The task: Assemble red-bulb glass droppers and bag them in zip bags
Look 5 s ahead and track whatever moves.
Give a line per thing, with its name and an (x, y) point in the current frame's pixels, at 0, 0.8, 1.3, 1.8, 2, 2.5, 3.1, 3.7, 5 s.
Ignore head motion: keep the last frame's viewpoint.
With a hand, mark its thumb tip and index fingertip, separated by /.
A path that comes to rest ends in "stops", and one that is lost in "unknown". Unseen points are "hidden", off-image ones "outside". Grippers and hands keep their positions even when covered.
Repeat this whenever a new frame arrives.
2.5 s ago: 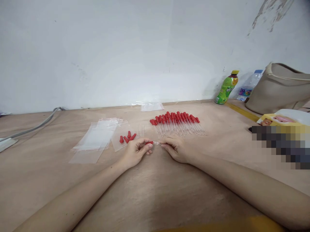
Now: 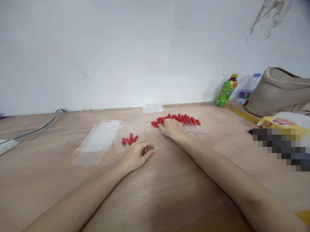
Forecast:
red rubber bulb: (131, 137) (135, 138) (149, 146) (149, 142) (150, 144) (152, 148) (153, 149) (151, 149) (153, 154)
clear glass dropper tube: hidden (152, 134) (168, 138) (159, 143) (160, 144) (161, 147) (162, 147) (162, 148) (163, 153)
clear zip bag: (124, 139) (130, 133) (133, 135) stops
left hand: (153, 150)/(154, 149) (142, 136)/(139, 138) (151, 149)/(152, 145) (151, 144)/(151, 144) (152, 146)/(153, 146) (154, 149)/(155, 150) (156, 149)/(157, 152) (156, 151)/(156, 150) (158, 157)/(160, 155)
right hand: (160, 124)/(164, 126) (153, 132)/(155, 132) (171, 140)/(169, 140) (167, 146)/(163, 146) (167, 146)/(163, 147) (169, 146)/(166, 148) (167, 145)/(166, 148) (168, 146)/(166, 149) (164, 152)/(166, 160)

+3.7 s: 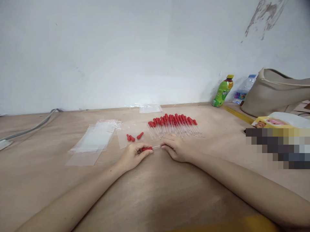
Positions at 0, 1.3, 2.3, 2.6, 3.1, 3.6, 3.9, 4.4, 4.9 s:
red rubber bulb: (140, 136) (140, 136) (140, 136) (140, 136) (139, 135) (148, 149) (148, 146) (148, 144) (149, 148)
clear glass dropper tube: hidden hidden hidden hidden (148, 133) (167, 135) (163, 142) (159, 145) (159, 148)
left hand: (152, 151)/(153, 149) (154, 157)/(156, 154) (150, 152)/(152, 148) (146, 147)/(148, 145) (139, 137)/(137, 136) (148, 153)/(150, 147) (150, 146)/(152, 145) (150, 146)/(152, 145) (151, 149)/(153, 150)
right hand: (164, 146)/(162, 149) (160, 152)/(162, 160) (159, 122)/(163, 126) (151, 127)/(154, 130) (150, 130)/(153, 132) (172, 141)/(168, 138) (168, 144)/(163, 144) (163, 148)/(161, 148) (163, 149)/(160, 151)

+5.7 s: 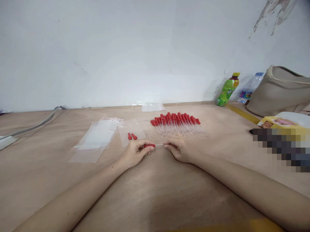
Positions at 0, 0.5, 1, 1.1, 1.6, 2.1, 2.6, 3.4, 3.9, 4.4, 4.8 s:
red rubber bulb: (150, 146) (150, 147) (150, 149) (150, 149) (151, 149) (162, 130) hidden hidden hidden hidden hidden
clear glass dropper tube: (161, 146) (162, 147) (162, 148) (162, 148) (160, 149) (174, 142) hidden hidden hidden hidden hidden
red rubber bulb: (134, 137) (134, 137) (134, 137) (134, 137) (134, 137) (134, 137) (134, 137) (134, 137) (137, 133) (150, 144) (150, 141)
clear glass dropper tube: hidden hidden hidden hidden hidden hidden hidden hidden (163, 134) (165, 142) (161, 143)
left hand: (153, 148)/(155, 147) (154, 149)/(155, 148) (155, 152)/(156, 150) (155, 152)/(156, 150) (155, 151)/(157, 149) (152, 148)/(154, 142) (152, 148)/(153, 148) (139, 137)/(136, 137) (138, 136)/(140, 135) (151, 144)/(153, 144) (153, 143)/(154, 143)
right hand: (167, 145)/(165, 148) (166, 146)/(164, 148) (165, 147)/(165, 150) (164, 147)/(165, 150) (162, 146)/(165, 153) (169, 140)/(172, 146) (161, 122)/(164, 125) (150, 129)/(151, 130) (165, 135)/(164, 136) (170, 143)/(167, 143) (167, 146)/(164, 146)

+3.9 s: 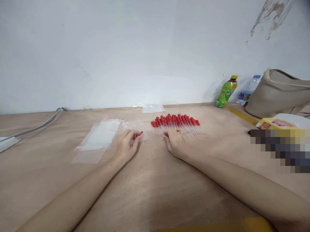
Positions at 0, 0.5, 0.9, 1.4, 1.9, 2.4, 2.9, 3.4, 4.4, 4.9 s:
red rubber bulb: (139, 134) (151, 144) (151, 142) (152, 143) (155, 148) (153, 147) (154, 150) (154, 151) (161, 115) hidden
clear glass dropper tube: (163, 135) (166, 143) (162, 143) (162, 144) (163, 148) (163, 147) (164, 149) (163, 150) (168, 126) hidden
left hand: (139, 137)/(141, 136) (152, 145)/(154, 145) (154, 144)/(155, 144) (154, 145)/(156, 145) (157, 150)/(158, 151) (156, 149)/(158, 149) (158, 153)/(158, 152) (158, 154)/(159, 153) (143, 140)/(140, 134) (140, 139)/(142, 139)
right hand: (165, 136)/(164, 136) (171, 144)/(168, 144) (167, 146)/(165, 146) (167, 147)/(164, 147) (168, 147)/(166, 150) (169, 147)/(167, 148) (168, 149)/(167, 152) (165, 150)/(168, 156) (165, 121)/(168, 127) (156, 125)/(160, 128)

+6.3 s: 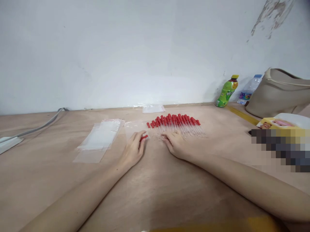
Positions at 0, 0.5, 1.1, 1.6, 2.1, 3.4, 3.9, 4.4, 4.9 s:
red rubber bulb: (144, 137) (150, 142) (153, 146) (154, 148) (151, 145) (152, 149) (158, 120) hidden hidden
clear glass dropper tube: (161, 137) (161, 142) (161, 146) (161, 147) (161, 145) (161, 149) (164, 130) hidden hidden
left hand: (144, 139)/(147, 133) (152, 144)/(153, 144) (154, 146)/(156, 148) (156, 150)/(158, 150) (155, 147)/(156, 146) (155, 152)/(158, 149) (148, 144)/(145, 136) (148, 144)/(146, 136) (147, 147)/(145, 138)
right hand: (165, 138)/(161, 136) (167, 143)/(165, 144) (165, 146)/(162, 147) (166, 146)/(163, 148) (168, 144)/(166, 146) (163, 149)/(164, 155) (162, 128)/(165, 133) (156, 126)/(160, 129) (162, 145)/(165, 148)

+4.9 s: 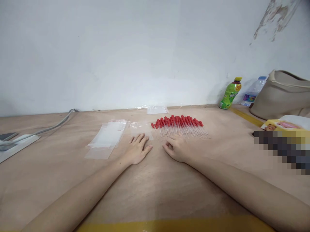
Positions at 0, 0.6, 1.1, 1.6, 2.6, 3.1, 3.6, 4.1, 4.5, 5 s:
red-bulb glass dropper: (155, 131) (155, 131) (155, 131) (155, 131) (153, 131) (174, 122) (178, 138) (167, 151) (160, 153) (160, 155)
clear zip bag: (141, 132) (150, 164) (156, 160) (153, 157) (155, 154) (154, 154) (157, 151) stops
left hand: (151, 146)/(149, 138) (138, 182)/(140, 185) (156, 165)/(161, 149) (151, 162)/(156, 148) (149, 159)/(152, 152) (148, 164)/(153, 150) (148, 161)/(153, 144) (151, 161)/(156, 148) (152, 161)/(157, 148) (146, 162)/(152, 154)
right hand: (165, 145)/(168, 148) (175, 153)/(172, 150) (174, 163)/(165, 156) (176, 183)/(159, 159) (152, 127)/(152, 126) (169, 116)/(171, 115) (181, 134)/(181, 133) (176, 150)/(173, 149) (170, 152)/(172, 150) (171, 151)/(174, 152)

